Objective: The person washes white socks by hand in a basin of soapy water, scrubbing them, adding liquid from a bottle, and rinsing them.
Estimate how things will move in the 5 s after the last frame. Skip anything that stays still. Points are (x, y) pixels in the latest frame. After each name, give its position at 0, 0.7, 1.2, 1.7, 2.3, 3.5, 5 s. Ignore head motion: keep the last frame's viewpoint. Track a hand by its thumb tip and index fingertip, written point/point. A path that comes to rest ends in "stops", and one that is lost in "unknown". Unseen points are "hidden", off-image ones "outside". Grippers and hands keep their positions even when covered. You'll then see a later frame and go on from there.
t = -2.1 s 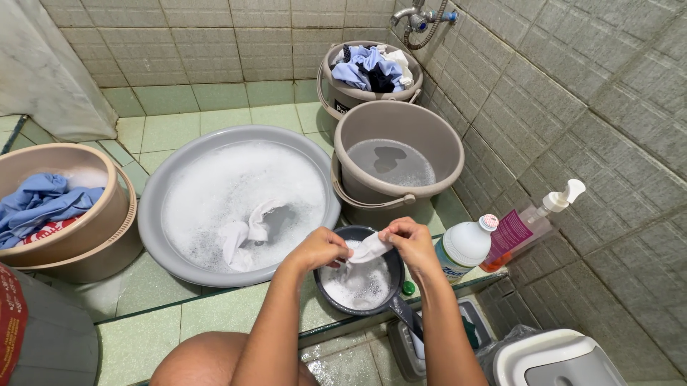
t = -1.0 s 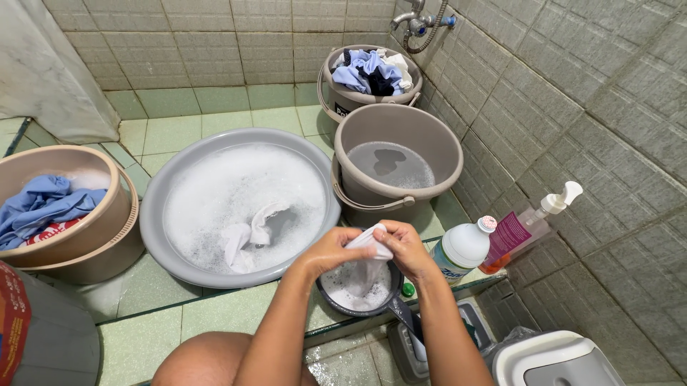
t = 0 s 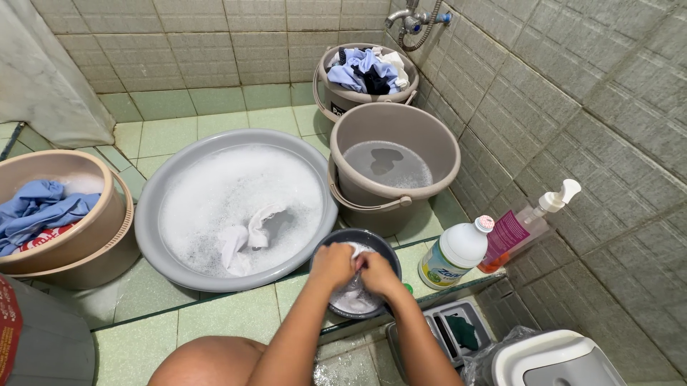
white sock with dark logo: (357, 257) (350, 241) (352, 273) (355, 270) (356, 274) (348, 268) (341, 234)
left hand: (355, 261)/(350, 259) (332, 219)/(329, 218) (353, 246)/(363, 252) (348, 248)/(348, 253) (352, 266)/(348, 262) (348, 245)/(357, 251) (318, 204)/(323, 200)
right hand: (364, 271)/(359, 268) (395, 234)/(390, 243) (357, 237)/(352, 262) (347, 237)/(363, 254) (356, 278)/(361, 258) (332, 240)/(352, 259) (374, 249)/(401, 261)

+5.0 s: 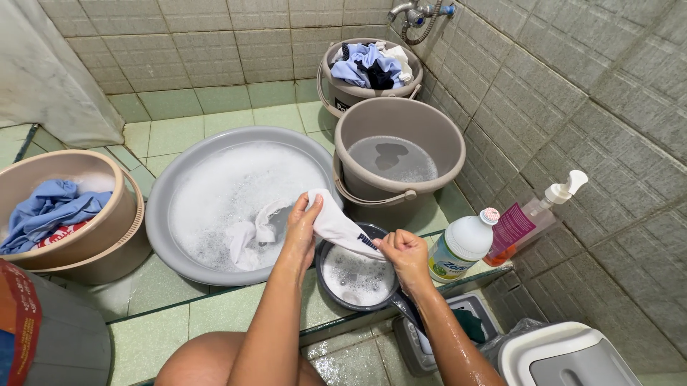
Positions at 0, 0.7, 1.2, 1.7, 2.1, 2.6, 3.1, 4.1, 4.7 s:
white sock with dark logo: (342, 227) (267, 220) (257, 226) stops
white sock with dark logo: hidden (351, 291) (358, 257) (377, 254) (371, 252) (364, 239) (378, 249) (367, 248) (365, 251)
white bleach bottle: (463, 246) (463, 246) (463, 246) (463, 246) (463, 246) (463, 246) (463, 246) (463, 247) (436, 243)
left hand: (320, 198)/(324, 194) (280, 208)/(271, 218) (336, 220)/(346, 232) (357, 242)/(355, 237) (344, 231)/(344, 224) (306, 209)/(310, 207) (374, 267)/(364, 242) (358, 225)/(365, 229) (346, 226)/(363, 228)
right hand: (377, 243)/(403, 254) (349, 302)/(345, 291) (363, 236)/(354, 235) (409, 231)/(405, 248) (403, 270)/(415, 266) (414, 258)/(415, 246) (397, 230)/(390, 225) (435, 250)/(481, 240) (423, 254)/(446, 217)

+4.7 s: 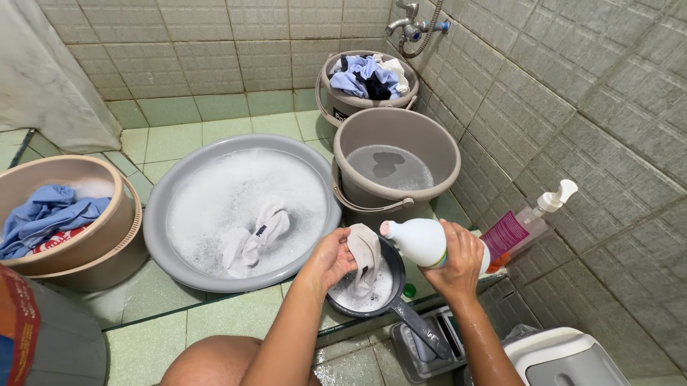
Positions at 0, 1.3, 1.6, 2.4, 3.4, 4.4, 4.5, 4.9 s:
white sock with dark logo: (365, 254) (366, 259) (369, 261) (366, 254) (362, 252) (376, 248) (380, 250) (357, 261)
white bleach bottle: (435, 244) (427, 232) (425, 231) (426, 237) (455, 252) (462, 255) stops
left hand: (346, 229)/(362, 232) (349, 232)/(364, 234) (352, 234)/(368, 237) (343, 229)/(359, 230) (345, 225)/(355, 230) (334, 231)/(347, 233) (340, 234)/(348, 236) (353, 248)/(361, 257)
right hand: (421, 256)/(443, 220) (429, 247)/(424, 205) (427, 247)/(421, 204) (431, 251)/(418, 210) (432, 254)/(477, 242) (413, 256)/(409, 256) (421, 254)/(415, 254) (363, 243)/(361, 261)

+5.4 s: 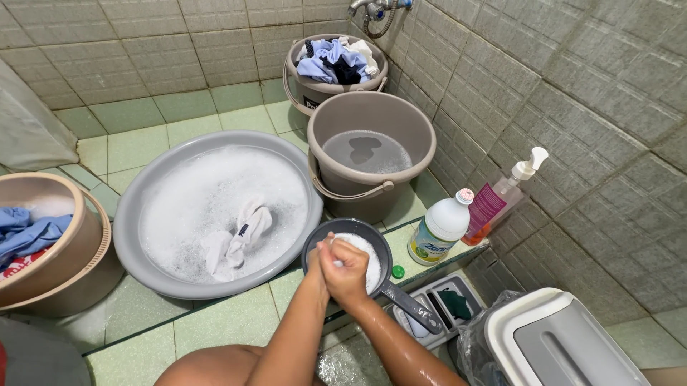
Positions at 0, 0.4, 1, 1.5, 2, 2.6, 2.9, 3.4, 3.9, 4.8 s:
white sock with dark logo: (335, 261) (336, 261) (343, 252) (343, 251) (336, 247) (328, 251) (332, 247) (333, 254) (334, 259) (358, 228)
right hand: (322, 246)/(333, 261) (323, 246)/(336, 263) (353, 214)/(357, 229) (348, 212)/(355, 230) (335, 218)/(342, 236) (316, 228)/(328, 244) (322, 223)/(329, 242) (323, 232)/(330, 247) (320, 244)/(334, 260) (382, 207)/(376, 208)

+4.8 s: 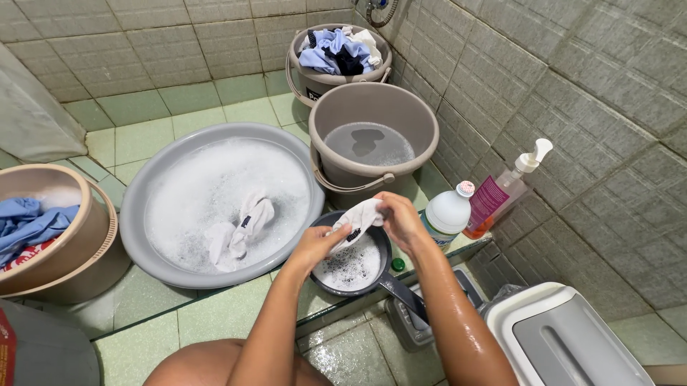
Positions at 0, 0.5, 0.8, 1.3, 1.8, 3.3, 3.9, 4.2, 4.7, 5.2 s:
white sock with dark logo: (356, 223) (351, 211) (359, 219) (357, 228) (345, 229) (355, 240) (338, 242) (335, 252) (339, 245) (333, 245)
left hand: (344, 224)/(341, 236) (327, 220)/(331, 220) (348, 229)/(350, 207) (332, 201)/(335, 201) (332, 199)/(332, 205) (328, 223)/(343, 243) (330, 219)/(339, 226) stops
right hand: (380, 201)/(375, 202) (390, 193)/(388, 181) (363, 195)/(360, 182) (374, 208)/(371, 203) (359, 217)/(348, 219) (384, 216)/(366, 228) (312, 256)/(333, 266) (331, 215)/(340, 230) (335, 209)/(341, 223) (332, 220)/(338, 235)

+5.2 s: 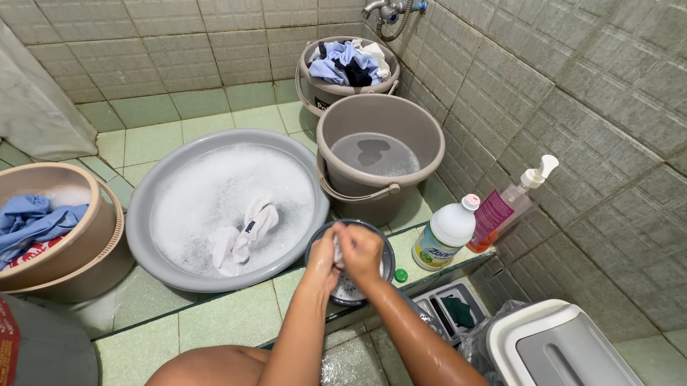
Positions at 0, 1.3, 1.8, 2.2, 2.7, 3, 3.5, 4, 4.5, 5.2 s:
white sock with dark logo: (338, 251) (337, 239) (351, 220) (348, 236) (341, 239) (352, 248) (347, 248) (345, 249) (345, 246) (347, 229)
left hand: (335, 226)/(347, 234) (329, 214)/(340, 220) (294, 198)/(298, 212) (314, 210)/(330, 221) (336, 219)/(349, 232) (344, 224)/(356, 231) (342, 228)/(353, 235) (342, 224)/(353, 231) (342, 220)/(354, 229) (328, 208)/(339, 213)
right hand: (339, 226)/(345, 242) (348, 212)/(356, 228) (425, 204)/(407, 219) (396, 209)/(373, 215) (343, 219)/(347, 234) (357, 197)/(365, 221) (352, 202)/(359, 222) (348, 204)/(357, 223) (353, 202)/(357, 221) (378, 191)/(373, 213)

